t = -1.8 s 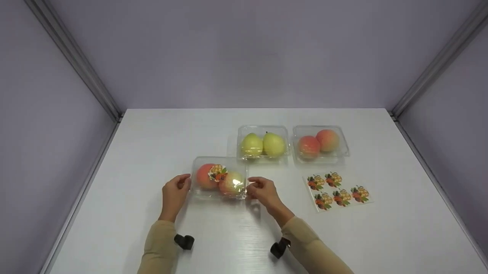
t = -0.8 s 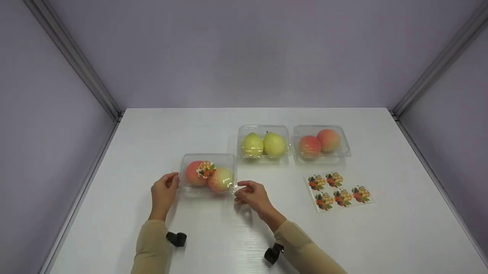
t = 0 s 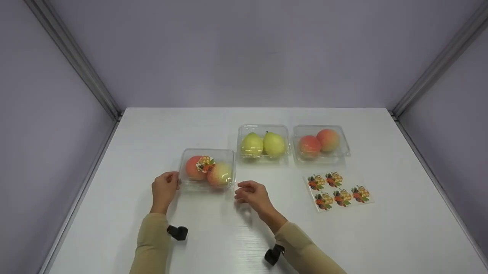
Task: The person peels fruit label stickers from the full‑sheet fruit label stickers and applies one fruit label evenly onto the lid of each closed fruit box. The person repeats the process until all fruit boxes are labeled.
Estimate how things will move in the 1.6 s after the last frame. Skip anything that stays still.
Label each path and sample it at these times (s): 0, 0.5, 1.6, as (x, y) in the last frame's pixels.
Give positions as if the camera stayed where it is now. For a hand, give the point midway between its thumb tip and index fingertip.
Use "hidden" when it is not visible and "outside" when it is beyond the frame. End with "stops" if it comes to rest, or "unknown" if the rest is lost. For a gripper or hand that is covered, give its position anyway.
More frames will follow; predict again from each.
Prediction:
clear box of peaches with fruit label: (207, 170) (207, 161) (208, 151)
left hand: (180, 172) (180, 165) (182, 154)
right hand: (239, 188) (241, 193) (245, 196)

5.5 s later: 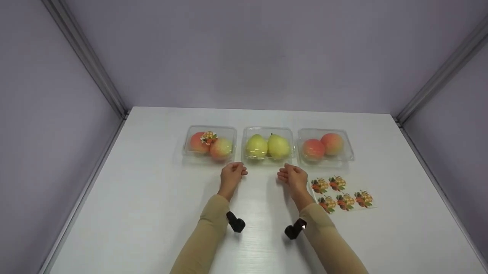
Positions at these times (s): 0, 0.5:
right hand: (285, 164) (294, 158)

